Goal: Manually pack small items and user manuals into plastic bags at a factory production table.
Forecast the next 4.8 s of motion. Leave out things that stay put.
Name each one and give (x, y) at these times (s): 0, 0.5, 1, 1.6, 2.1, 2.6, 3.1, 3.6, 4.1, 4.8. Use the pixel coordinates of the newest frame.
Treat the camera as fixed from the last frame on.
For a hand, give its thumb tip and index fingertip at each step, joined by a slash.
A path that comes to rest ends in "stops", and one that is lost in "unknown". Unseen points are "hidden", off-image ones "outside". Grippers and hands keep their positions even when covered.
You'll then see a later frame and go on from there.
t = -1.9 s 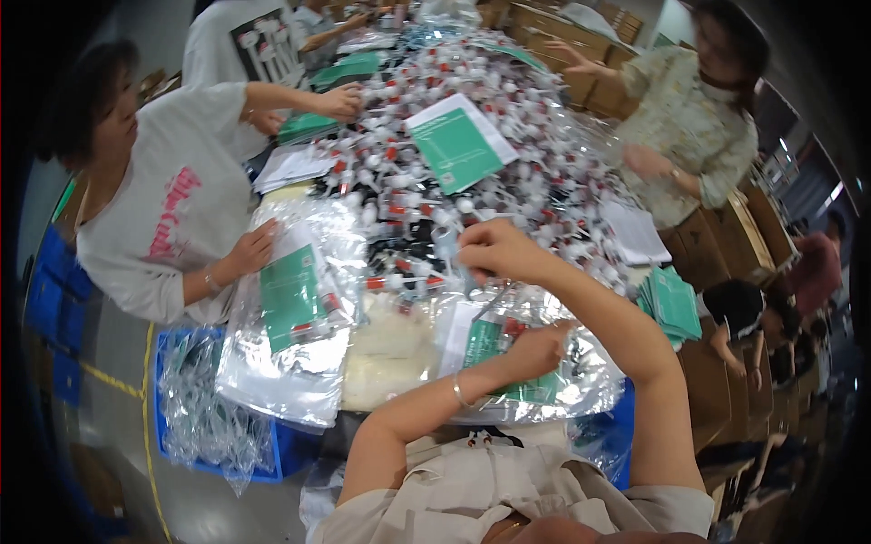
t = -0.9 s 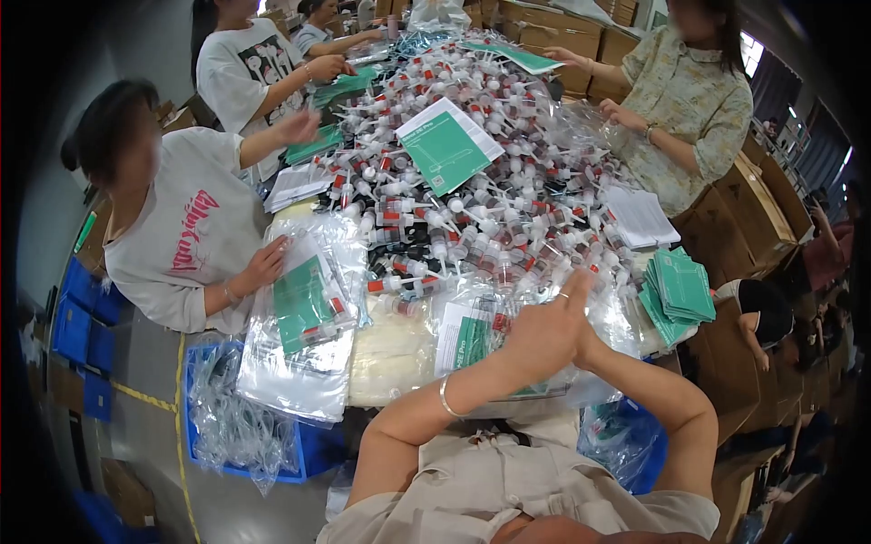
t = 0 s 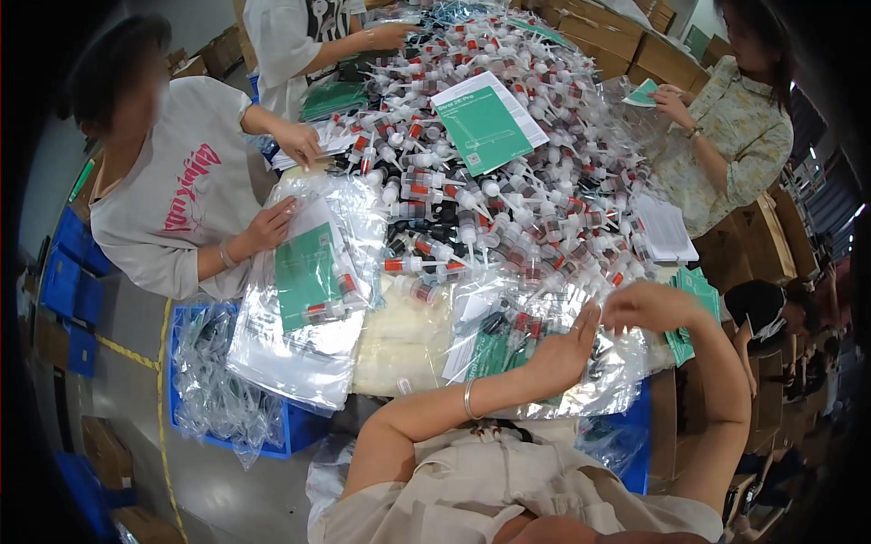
clear plastic bag with green manual and small parts: (524, 347) (525, 351) (523, 351) (516, 350) (516, 348) (541, 362) (538, 359) (526, 358) (540, 343) (563, 369)
small black plastic part: hidden hidden hidden hidden (470, 215) (572, 311) hidden hidden hidden hidden
left hand: (571, 357)/(587, 311) (569, 361)/(586, 325) (568, 359)/(580, 337) (558, 360)/(558, 354) (561, 345)/(577, 314) (561, 321)/(579, 271) (553, 311)/(569, 258) (535, 316)/(553, 269) (527, 300)/(544, 241) (600, 239)/(633, 176)
right hand: (613, 329)/(608, 329) (450, 226)/(449, 221) (446, 235)/(445, 229) (432, 232)/(435, 226) (468, 231)/(473, 222) (562, 333)/(563, 313) (572, 331)/(563, 312) (444, 108)/(441, 107) (590, 340)/(585, 320) (601, 262)/(607, 257)

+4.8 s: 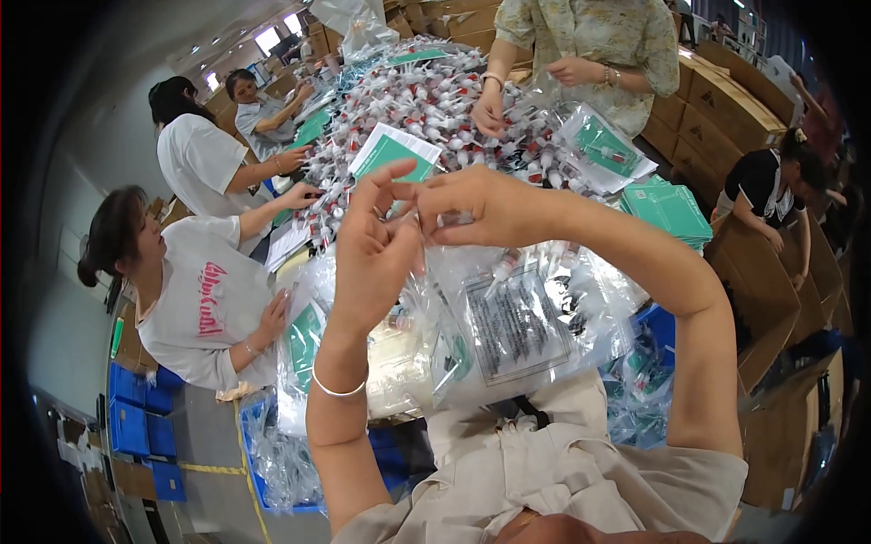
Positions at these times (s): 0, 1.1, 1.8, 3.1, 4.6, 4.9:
clear plastic bag with green manual and small parts: (442, 333) (673, 386) (630, 395) (635, 392) hidden hidden
left hand: (412, 226)/(410, 167) (525, 339)/(527, 307) (522, 340)/(524, 309) unknown
right hand: (440, 238)/(442, 232) (704, 346)/(705, 345) (619, 423)/(622, 415) (639, 436)/(639, 432) (608, 309)/(602, 311) (593, 304)/(595, 310)

